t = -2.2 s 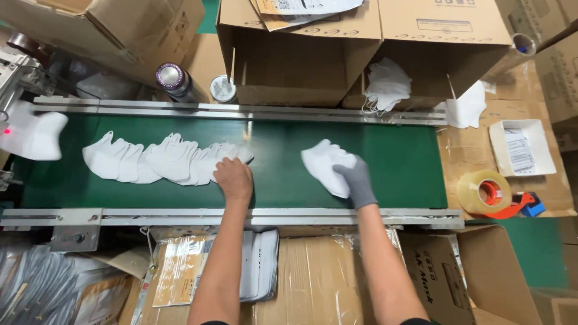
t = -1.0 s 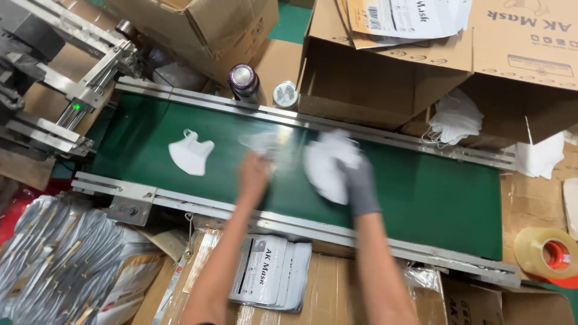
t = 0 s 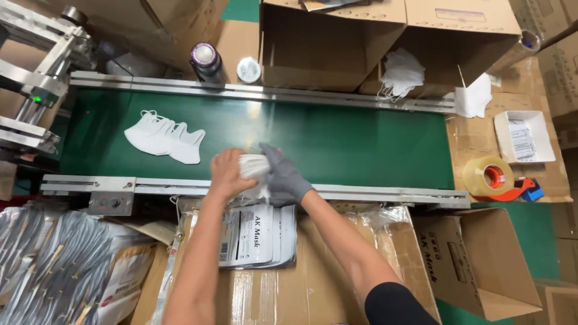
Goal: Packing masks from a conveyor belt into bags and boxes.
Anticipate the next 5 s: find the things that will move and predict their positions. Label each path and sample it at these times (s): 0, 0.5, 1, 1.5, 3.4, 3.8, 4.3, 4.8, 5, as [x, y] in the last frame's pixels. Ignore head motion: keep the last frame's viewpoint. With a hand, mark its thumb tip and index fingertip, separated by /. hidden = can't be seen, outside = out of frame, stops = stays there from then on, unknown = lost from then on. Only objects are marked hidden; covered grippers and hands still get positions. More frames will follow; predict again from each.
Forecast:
stack of white masks: [255, 172] [271, 172] [257, 227] [278, 231] hidden hidden hidden hidden hidden
stack of white masks: [165, 140] [165, 140] [165, 140] [165, 140] [165, 140] [165, 140] [165, 140] [248, 119] [279, 110]
white and orange AK Mask bag: [233, 235] [219, 238] [221, 243] [250, 252] [329, 257] [353, 241] [350, 235] [341, 222] [341, 222]
left hand: [254, 183]/[243, 154] [248, 236]/[247, 231] [253, 229]/[255, 222] [273, 224]/[271, 222] [275, 189]/[271, 196] [297, 205]/[294, 200] [238, 211]/[239, 205] [257, 138]/[249, 134] [253, 133]/[235, 120]
right hand: [262, 179]/[255, 149] [280, 170]/[278, 156] [270, 220]/[263, 212] [276, 229]/[284, 205] [333, 264]/[331, 258] [359, 238]/[360, 217] [319, 187]/[325, 176] [262, 127]/[272, 127] [296, 123]/[296, 121]

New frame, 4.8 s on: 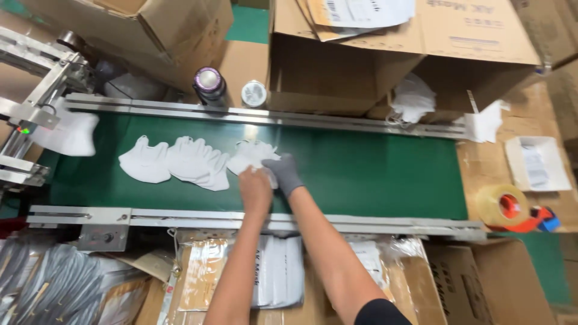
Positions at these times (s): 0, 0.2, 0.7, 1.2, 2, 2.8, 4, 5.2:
stack of white masks: [253, 158] [288, 155] [267, 158] [307, 181] [317, 190] [339, 206] [356, 182] [265, 201]
left hand: [261, 173]/[253, 169] [257, 168]/[239, 155] [280, 183]/[278, 179] [286, 161]/[282, 155] [276, 213]/[260, 197] [282, 224]/[261, 188] [231, 171]/[203, 161] [263, 217]/[240, 174]
right hand: [267, 160]/[276, 160] [302, 159]/[302, 156] [281, 166]/[280, 162] [306, 173]/[305, 164] [327, 189]/[323, 175] [344, 197]/[348, 185] [364, 179]/[366, 167] [279, 212]/[279, 175]

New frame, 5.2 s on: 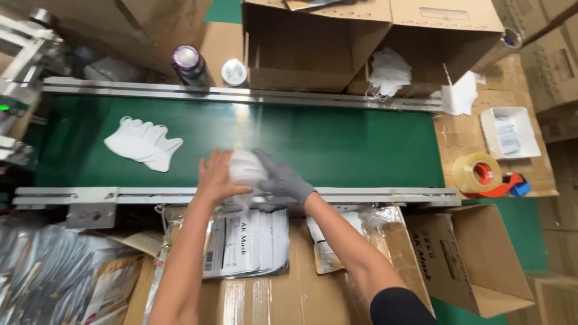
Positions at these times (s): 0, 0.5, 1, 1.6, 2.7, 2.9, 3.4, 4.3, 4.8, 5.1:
stack of white masks: [247, 170] [282, 135] [271, 199] [277, 204] hidden hidden hidden hidden hidden hidden
stack of white masks: [143, 143] [143, 143] [143, 143] [143, 143] [143, 143] [143, 143] [143, 143] [143, 143] [143, 143] [244, 142]
white and orange AK Mask bag: [221, 244] [221, 244] [219, 242] [217, 244] [277, 205] [284, 236] [288, 263] [346, 263] [342, 261] [342, 261]
left hand: [247, 188]/[223, 147] [232, 215]/[222, 205] [247, 231]/[244, 230] [251, 235]/[250, 232] [285, 236]/[302, 235] [278, 248]/[270, 248] [267, 240]/[266, 239] [277, 228]/[275, 222] [312, 200]/[298, 185] [273, 156]/[252, 145]
right hand: [262, 183]/[261, 148] [294, 142]/[288, 123] [279, 199]/[278, 183] [285, 213]/[281, 205] [288, 225]/[287, 209] [293, 241]/[290, 222] [288, 252]/[299, 247] [356, 256]/[364, 239] [317, 188]/[318, 181] [320, 182]/[317, 181]

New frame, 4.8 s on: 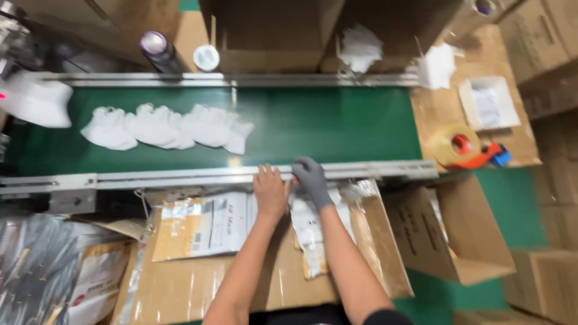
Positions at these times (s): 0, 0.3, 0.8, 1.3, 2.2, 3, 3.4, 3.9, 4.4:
stack of white masks: [217, 128] [216, 123] [274, 121] [263, 115] [302, 160] [302, 159] [302, 160] [301, 158] [278, 135]
left hand: [288, 179]/[274, 165] [249, 138]/[226, 128] [197, 128]/[174, 120] [180, 129]/[162, 120] [254, 184]/[230, 152] [248, 181]/[228, 150] [249, 181]/[228, 151] [255, 183]/[229, 152] [233, 141]/[231, 145]
right hand: [293, 167]/[295, 161] [295, 160]/[293, 160] [281, 122]/[280, 115] [271, 115]/[269, 108] [310, 161]/[310, 152] [309, 155]/[309, 149] [309, 155]/[308, 149] [310, 157]/[310, 150] [286, 140]/[287, 132]

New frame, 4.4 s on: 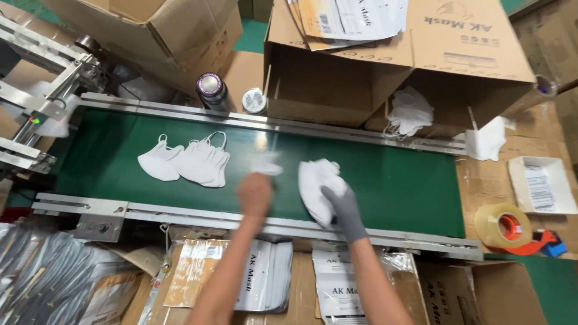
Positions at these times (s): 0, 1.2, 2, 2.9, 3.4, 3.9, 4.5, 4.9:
stack of white masks: [320, 188] [257, 187] [269, 176] [328, 186] [322, 231] [311, 212] [306, 240] [261, 260]
white and orange AK Mask bag: [219, 274] [219, 274] [219, 274] [219, 274] [219, 274] [224, 272] [224, 262] [220, 270]
left hand: [269, 182]/[266, 185] [259, 194]/[245, 177] [264, 175]/[264, 165] [321, 182]/[316, 180] [315, 224]/[315, 212] [246, 264]/[240, 262] [259, 256]/[261, 254] [259, 273]/[256, 264]
right hand: [324, 191]/[326, 181] [269, 201]/[274, 181] [319, 196]/[328, 170] [414, 106]/[429, 100] [351, 220]/[347, 215] [320, 240]/[318, 209] [315, 245]/[309, 232] [277, 258]/[268, 255]

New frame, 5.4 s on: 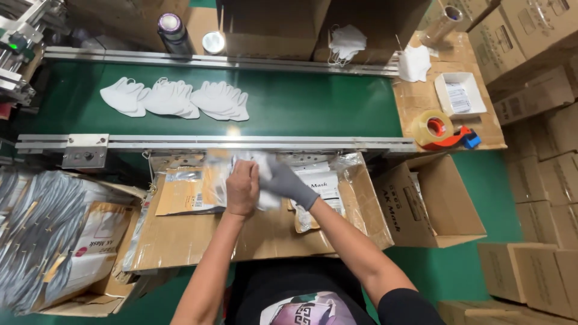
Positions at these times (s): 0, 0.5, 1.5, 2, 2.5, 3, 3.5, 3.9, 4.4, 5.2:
stack of white masks: [220, 100] [220, 100] [220, 100] [220, 100] [220, 100] [220, 100] [254, 78] [260, 69] [250, 65] [211, 91]
white and orange AK Mask bag: [230, 179] [277, 151] [258, 210] [277, 223] [292, 181] [303, 163] [290, 158] stops
left hand: [253, 164]/[252, 164] [265, 181]/[255, 181] [239, 188]/[240, 185] [260, 181]/[257, 187] [237, 181]/[238, 171] [222, 186]/[222, 183] [224, 110]/[220, 110] [260, 114]/[259, 114] [255, 110]/[255, 106] [213, 126]/[203, 110]
right hand: [253, 183]/[260, 163] [287, 168]/[284, 160] [267, 198]/[271, 183] [268, 192]/[266, 190] [309, 179]/[315, 174] [311, 170]/[320, 159] [259, 99]/[280, 99] [273, 92]/[273, 88] [268, 94]/[267, 88] [229, 108]/[231, 85]

